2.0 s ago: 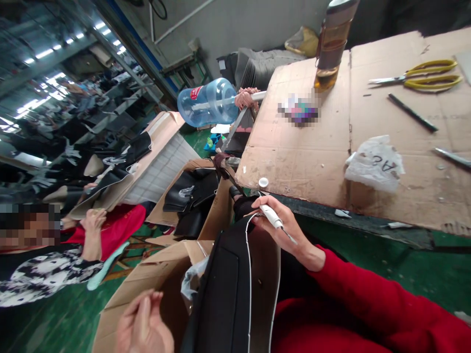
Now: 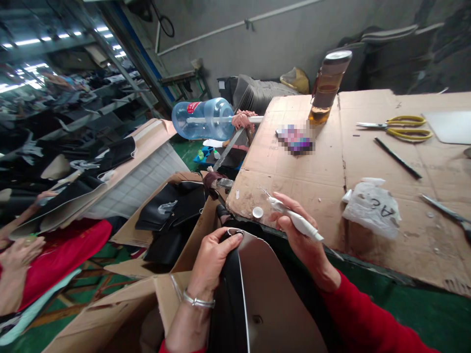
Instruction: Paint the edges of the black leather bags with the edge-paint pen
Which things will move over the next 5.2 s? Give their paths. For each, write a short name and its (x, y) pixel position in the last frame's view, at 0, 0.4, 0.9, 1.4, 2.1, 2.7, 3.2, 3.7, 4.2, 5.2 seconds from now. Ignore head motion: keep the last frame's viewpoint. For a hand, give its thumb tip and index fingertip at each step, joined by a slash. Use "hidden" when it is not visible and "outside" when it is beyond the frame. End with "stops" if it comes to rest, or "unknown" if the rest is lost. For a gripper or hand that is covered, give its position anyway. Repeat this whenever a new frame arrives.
white edge-paint pen: (298, 221) (299, 209) (286, 216) (296, 208) (291, 213) (295, 209) (286, 216) (297, 211) (292, 215) (291, 232)
black leather bag with beige lining: (258, 299) (260, 280) (259, 272) (261, 275) (258, 278) (259, 278) (255, 279) (255, 277) (254, 280) (253, 281)
left hand: (245, 236)/(241, 234) (253, 225)/(248, 227) (256, 225)/(253, 227) (260, 227)/(258, 228) (260, 230)/(259, 231) (256, 229)/(256, 231) (254, 226)/(252, 220) (254, 224)/(246, 218) (254, 224)/(246, 219) (255, 228)/(249, 222)
right hand: (277, 216)/(273, 200) (275, 208)/(279, 209) (264, 218)/(270, 216) (276, 212)/(278, 214) (272, 220)/(275, 219) (275, 211)/(277, 214) (266, 220)/(270, 217) (276, 215)/(276, 215) (273, 222)/(276, 220) (268, 246)/(266, 233)

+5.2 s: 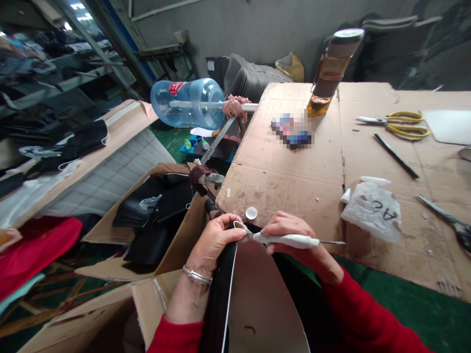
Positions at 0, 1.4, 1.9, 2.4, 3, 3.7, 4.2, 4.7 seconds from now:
white edge-paint pen: (291, 240) (315, 220) (334, 257) (215, 320) (200, 325) (204, 326) (207, 327) (194, 326)
black leather bag with beige lining: (247, 296) outside outside hidden outside outside outside outside
left hand: (249, 233)/(242, 226) (213, 261)/(203, 244) unknown
right hand: (265, 257)/(262, 241) (297, 211)/(296, 193) (301, 243)/(304, 232) outside/(190, 326) outside/(178, 329) unknown

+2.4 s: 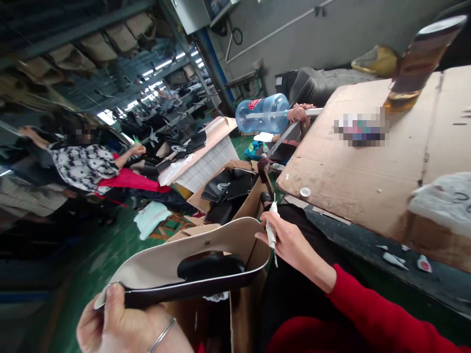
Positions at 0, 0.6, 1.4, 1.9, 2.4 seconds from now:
white edge-paint pen: (272, 227) (259, 239) (264, 232) (268, 227) (260, 226)
black leather bag with beige lining: (191, 270) (208, 281) (211, 276) (236, 280) (237, 275)
left hand: (130, 276)/(116, 293) (121, 286)/(111, 296) (103, 312)/(120, 299) (188, 247)/(195, 236) (243, 238)/(244, 216)
right hand: (257, 235)/(259, 225) (255, 255)/(248, 236) unknown

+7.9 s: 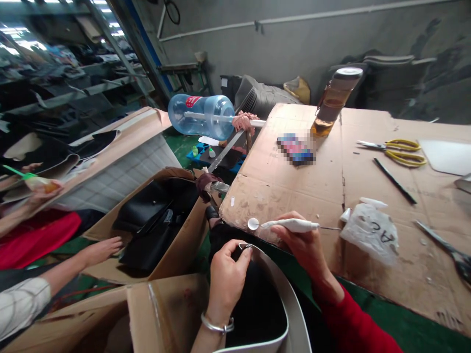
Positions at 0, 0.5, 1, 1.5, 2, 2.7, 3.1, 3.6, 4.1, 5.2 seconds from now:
left hand: (252, 247)/(252, 251) (253, 246)/(254, 249) (254, 246)/(255, 249) (261, 247)/(263, 249) (261, 249)/(263, 250) (263, 252)/(265, 256) (258, 248)/(260, 250) (257, 248)/(253, 241) (257, 248)/(245, 241) (259, 250)/(248, 243)
right hand: (271, 227)/(275, 229) (267, 232)/(268, 232) (271, 227)/(270, 228) (282, 220)/(279, 228) (277, 224)/(276, 235) (275, 226)/(277, 239) (278, 221)/(277, 224) (270, 229)/(269, 229) (267, 229)/(267, 229) (277, 235)/(275, 239)

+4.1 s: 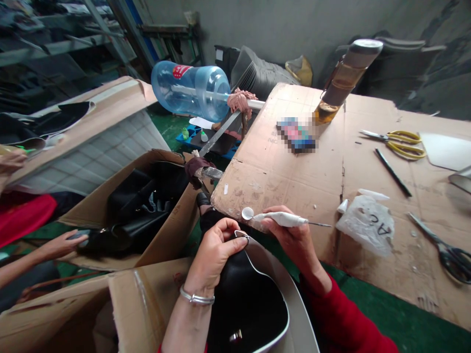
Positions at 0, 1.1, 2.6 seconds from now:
white edge-paint pen: (282, 219) (289, 222) (308, 227)
right hand: (263, 220)/(262, 220) (274, 227)/(271, 231) (296, 226)/(284, 225)

